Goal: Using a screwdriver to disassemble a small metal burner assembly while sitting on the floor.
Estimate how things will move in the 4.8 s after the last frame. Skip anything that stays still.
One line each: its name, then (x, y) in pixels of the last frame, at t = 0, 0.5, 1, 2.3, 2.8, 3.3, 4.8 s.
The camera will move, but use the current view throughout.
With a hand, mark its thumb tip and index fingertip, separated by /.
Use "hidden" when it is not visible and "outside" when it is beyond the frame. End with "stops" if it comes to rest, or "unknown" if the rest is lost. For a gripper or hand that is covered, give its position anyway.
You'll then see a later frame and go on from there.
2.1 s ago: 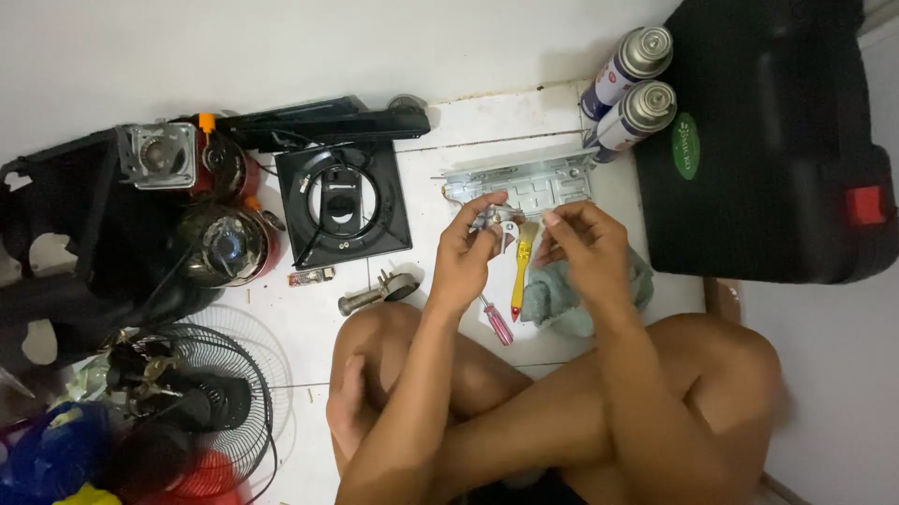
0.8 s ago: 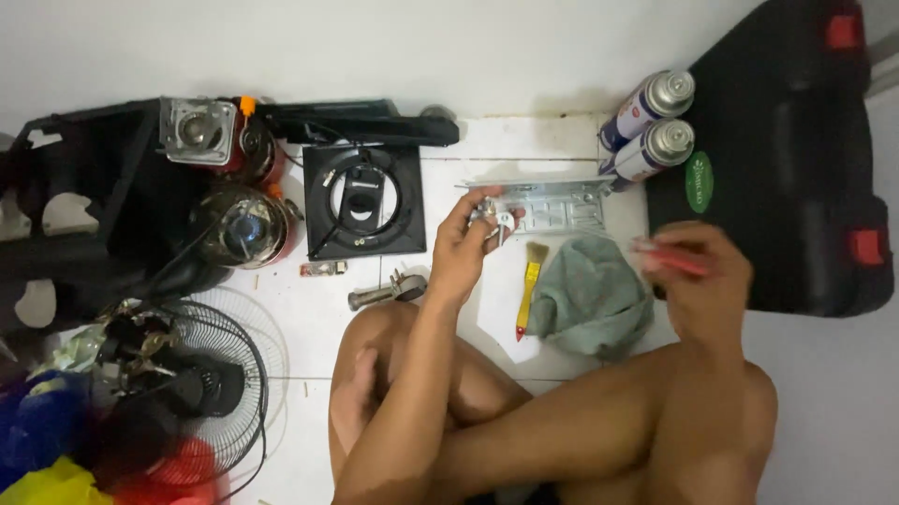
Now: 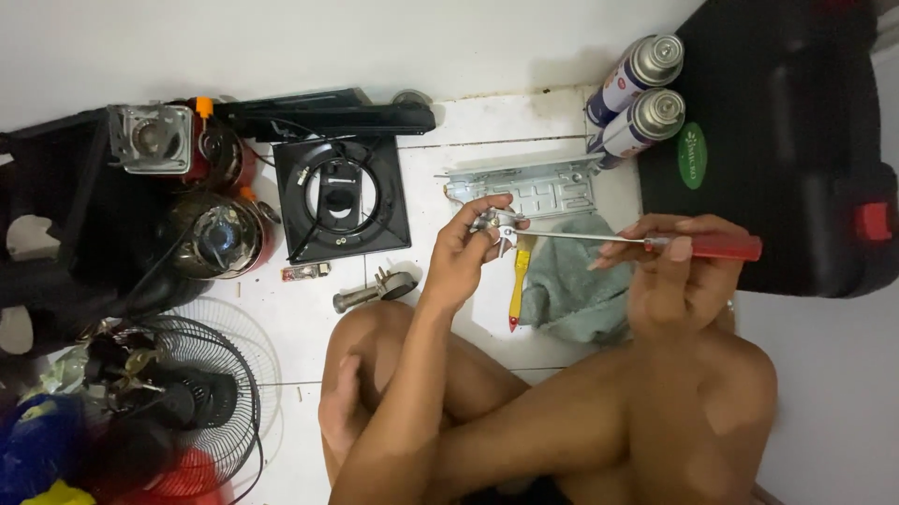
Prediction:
left hand: (488, 240)/(506, 201) (493, 240)/(507, 202) (494, 241)/(509, 202) (498, 238)/(508, 202) (502, 236)/(508, 202) (508, 244)/(516, 207) (508, 247)/(515, 214)
right hand: (676, 247)/(691, 225) (676, 247)/(690, 223) (675, 249)/(689, 226) (670, 258)/(688, 234) (678, 255)/(692, 231) (700, 232)/(697, 214) (703, 227)/(698, 208)

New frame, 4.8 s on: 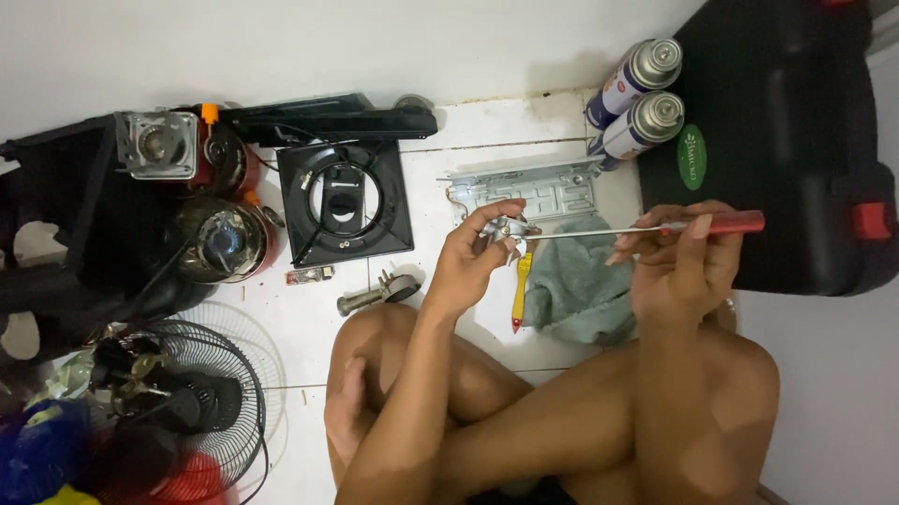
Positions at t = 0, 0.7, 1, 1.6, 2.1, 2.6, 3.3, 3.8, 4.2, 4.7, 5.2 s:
small silver metal burner valve assembly: (506, 231) (507, 232) (508, 233) (506, 234) (504, 229) (502, 229) (501, 226) (500, 229) (506, 231) (512, 250) (511, 253)
red-handled screwdriver: (655, 229) (654, 229) (653, 229) (646, 226) (658, 229) (650, 239) (623, 261) (623, 259) (626, 261) (638, 268) (638, 266)
left hand: (510, 247)/(517, 214) (511, 249)/(519, 216) (511, 247)/(520, 213) (510, 248)/(519, 217) (507, 245)/(515, 211) (504, 244)/(513, 210) (504, 236)/(509, 208) (500, 242)/(512, 213) (514, 272)/(516, 209) (523, 268)/(537, 244) (523, 272)/(534, 246)
right hand: (706, 226)/(701, 207) (706, 223)/(698, 205) (705, 227)/(697, 208) (695, 218)/(685, 199) (701, 228)/(702, 211) (680, 243)/(689, 218) (632, 264)/(641, 243) (616, 258)/(653, 246) (617, 268)/(664, 253) (626, 262)/(685, 257) (629, 270)/(676, 249)

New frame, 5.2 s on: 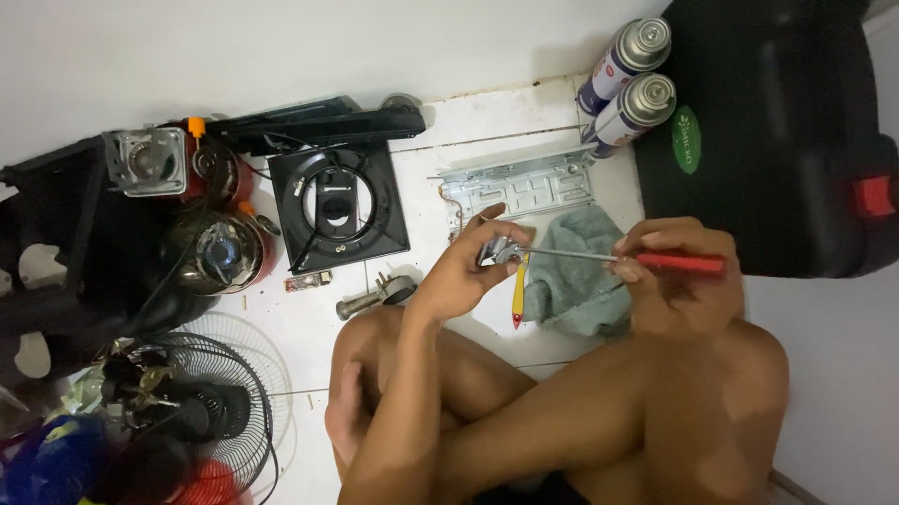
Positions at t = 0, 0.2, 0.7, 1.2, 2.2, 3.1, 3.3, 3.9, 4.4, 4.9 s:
small silver metal burner valve assembly: (501, 251) (503, 255) (507, 260) (500, 256) (446, 224) (433, 210) (430, 210) (418, 206) stops
red-handled screwdriver: (627, 260) (635, 256) (643, 258) (627, 262) (582, 258) (552, 267) (551, 271) (536, 273) (545, 273) (528, 278)
left hand: (515, 269)/(523, 243) (497, 281)/(526, 250) (514, 277)/(531, 249) (511, 276)/(525, 243) (472, 254)/(472, 220) (435, 202)/(432, 163) (440, 205)/(392, 147) (422, 209)/(411, 177) (434, 214)/(425, 184) (428, 194)/(428, 191)
right hand: (618, 264)/(663, 240) (637, 254)/(682, 232) (648, 251)/(694, 236) (606, 269)/(636, 261) (598, 274)/(617, 253) (562, 287)/(576, 272) (565, 282)/(569, 280) (554, 285)/(558, 266) (563, 283)/(565, 280) (538, 298)/(538, 274)

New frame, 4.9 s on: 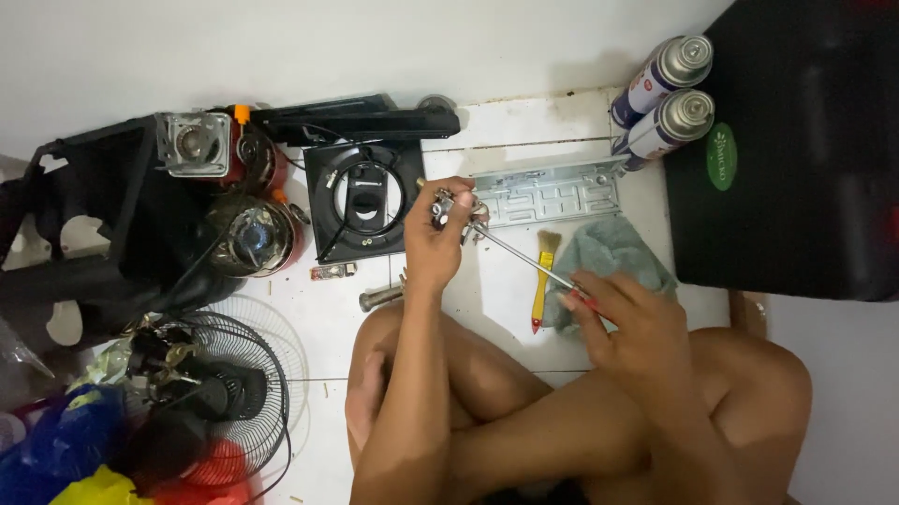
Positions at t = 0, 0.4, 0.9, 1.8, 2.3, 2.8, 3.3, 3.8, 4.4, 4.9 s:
small silver metal burner valve assembly: (458, 210) (458, 210) (471, 210) (477, 212) (481, 213) (482, 217) (482, 219) (482, 221) (478, 210) (479, 210)
red-handled screwdriver: (560, 281) (562, 277) (583, 282) (594, 283) (598, 280) (605, 282) (605, 284) (608, 286) (592, 289) (593, 284)
left hand: (467, 194)/(467, 191) (464, 192)/(468, 195) (493, 233)/(476, 189) (487, 250)/(484, 187) (490, 249)/(486, 187) (473, 261)/(494, 185) (493, 260)/(493, 184) (491, 269)/(491, 177) (493, 247)/(485, 167) (496, 242)/(485, 168)
right hand: (570, 301)/(571, 277) (574, 301)/(577, 276) (588, 307)/(594, 280) (607, 310)/(616, 283) (608, 303)/(619, 276) (616, 306)/(627, 286) (621, 311)/(627, 287) (621, 308)/(633, 292) (617, 305)/(619, 294) (617, 300)/(618, 290)

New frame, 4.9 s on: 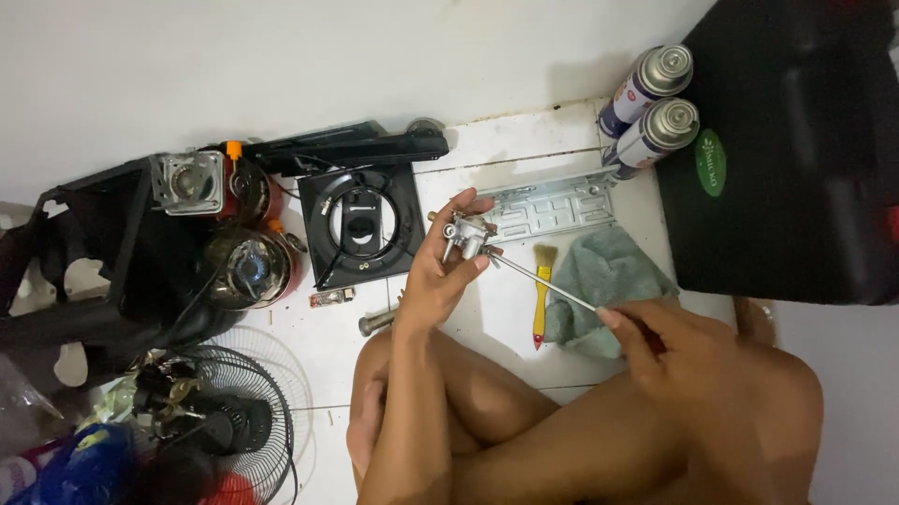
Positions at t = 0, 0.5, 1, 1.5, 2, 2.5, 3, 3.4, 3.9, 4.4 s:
small silver metal burner valve assembly: (469, 234) (474, 235) (468, 234) (473, 236) (444, 236) (439, 237) (436, 237) stops
red-handled screwdriver: (586, 304) (600, 299) (593, 296) (586, 296) (535, 310) (516, 318) (507, 313) stops
left hand: (488, 265)/(472, 194) (486, 276)/(479, 197) (479, 278)/(470, 192) (475, 280)/(480, 200) (448, 223)/(446, 210) (447, 227)/(441, 215) (447, 227)/(442, 213) (440, 217)/(435, 210) (451, 218)/(445, 211) (444, 218)/(439, 211)
right hand: (610, 320)/(612, 309) (615, 319)/(628, 304) (607, 323)/(619, 303) (607, 310)/(605, 311) (552, 332)/(557, 320) (526, 342)/(533, 340) (524, 337)/(526, 344) (527, 321)/(523, 351) (526, 325)/(518, 359) (517, 322)/(521, 363)

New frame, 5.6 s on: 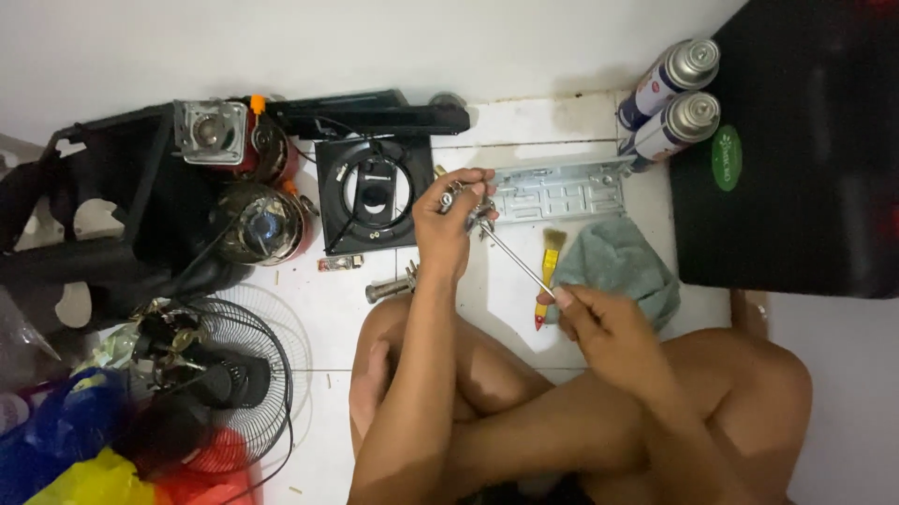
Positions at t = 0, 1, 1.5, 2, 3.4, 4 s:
small silver metal burner valve assembly: (464, 202) (470, 205) (466, 205) (465, 204) (480, 188) (499, 191)
red-handled screwdriver: (541, 283) (533, 286) (525, 287) (517, 289) (511, 297) (508, 321)
left hand: (481, 183)/(479, 177) (486, 194)/(487, 183) (481, 191)/(479, 182) (479, 191)/(478, 180) (460, 183)/(467, 167) (478, 181)/(489, 168)
right hand: (566, 292)/(547, 315) (546, 293)/(537, 317) (544, 301)/(522, 321) (533, 305)/(510, 318) (515, 307)/(519, 305) (520, 256)/(522, 241)

